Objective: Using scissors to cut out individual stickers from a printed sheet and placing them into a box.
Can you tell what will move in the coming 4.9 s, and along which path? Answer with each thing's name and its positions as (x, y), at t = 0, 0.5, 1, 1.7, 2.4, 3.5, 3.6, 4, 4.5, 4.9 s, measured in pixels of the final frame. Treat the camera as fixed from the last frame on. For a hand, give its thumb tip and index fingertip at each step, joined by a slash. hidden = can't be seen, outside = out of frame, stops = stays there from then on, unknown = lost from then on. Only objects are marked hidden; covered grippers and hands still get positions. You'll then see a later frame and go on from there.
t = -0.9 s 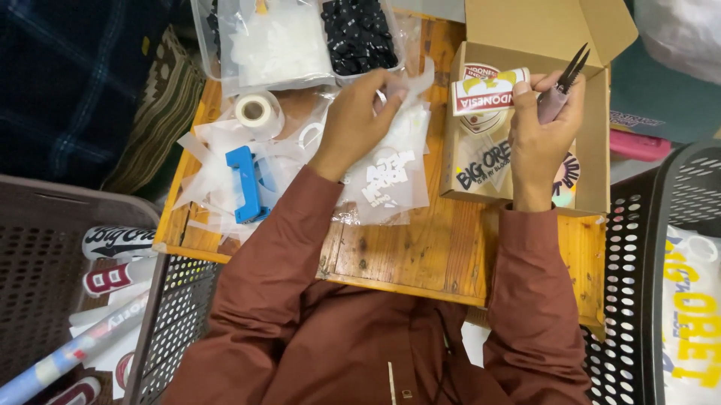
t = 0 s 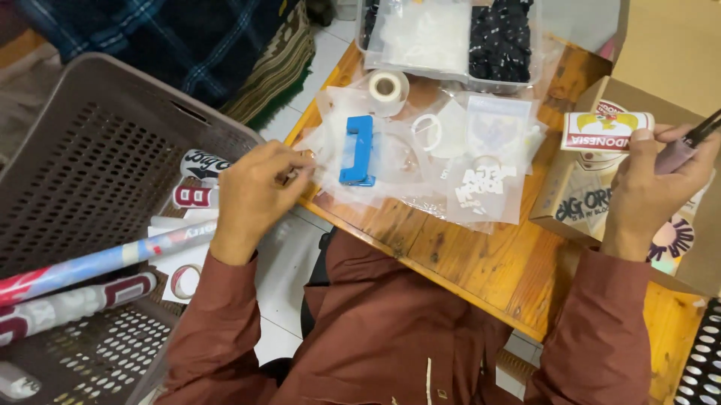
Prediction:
pink-handled thread snips: (687, 144) (689, 150) (687, 146) (636, 144) (660, 146) (657, 145) stops
Indonesia emblem sticker: (606, 128) (611, 133) (606, 135) (564, 147) (586, 144) stops
pile of translucent white-printed sticker sheets: (489, 160) (489, 160) (489, 160) (489, 160) (493, 166) (505, 171) (505, 171) (505, 171) (521, 165) (524, 163)
small curved film scrap: (304, 160) (315, 169) hidden hidden hidden hidden hidden hidden hidden hidden
translucent offcut with round hole: (394, 158) (394, 158) (394, 158) (394, 158) hidden (409, 149) (413, 149) (399, 135) (399, 135) (403, 154)
left hand: (305, 166)/(308, 168) (310, 160)/(314, 143) (337, 177)/(336, 153) (332, 134)/(328, 113) (462, 153)/(446, 117) (399, 164)/(404, 147) (412, 167)/(412, 149) (423, 219)/(432, 181) (438, 229)/(459, 179) (399, 184)/(386, 168)
right hand: (649, 131)/(667, 139) (654, 131)/(668, 144) (648, 135)/(670, 148) (598, 140)/(614, 145) (620, 138)/(638, 145) stops

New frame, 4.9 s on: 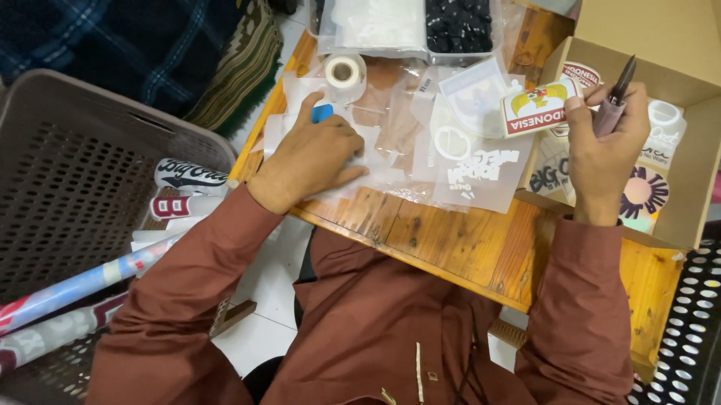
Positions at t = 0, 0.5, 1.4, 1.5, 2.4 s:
pink-handled thread snips: (613, 101) (613, 102) (604, 102) (593, 107) (408, 115)
Indonesia emblem sticker: (540, 108) (540, 108) (531, 111) (521, 117) (476, 133)
blue hole punch: (322, 115) (322, 115) (314, 150) (311, 149) (301, 142)
translucent offcut with round hole: (366, 141) (392, 133) (382, 138) stops
left hand: (366, 171)/(351, 156) (376, 176)/(384, 149) (324, 188)/(333, 103) (322, 186)/(330, 103) (338, 180)/(340, 88)
right hand: (577, 98)/(595, 103) (576, 101)/(595, 102) (568, 102)/(587, 105) (555, 107)/(575, 106) (378, 115)/(396, 127)

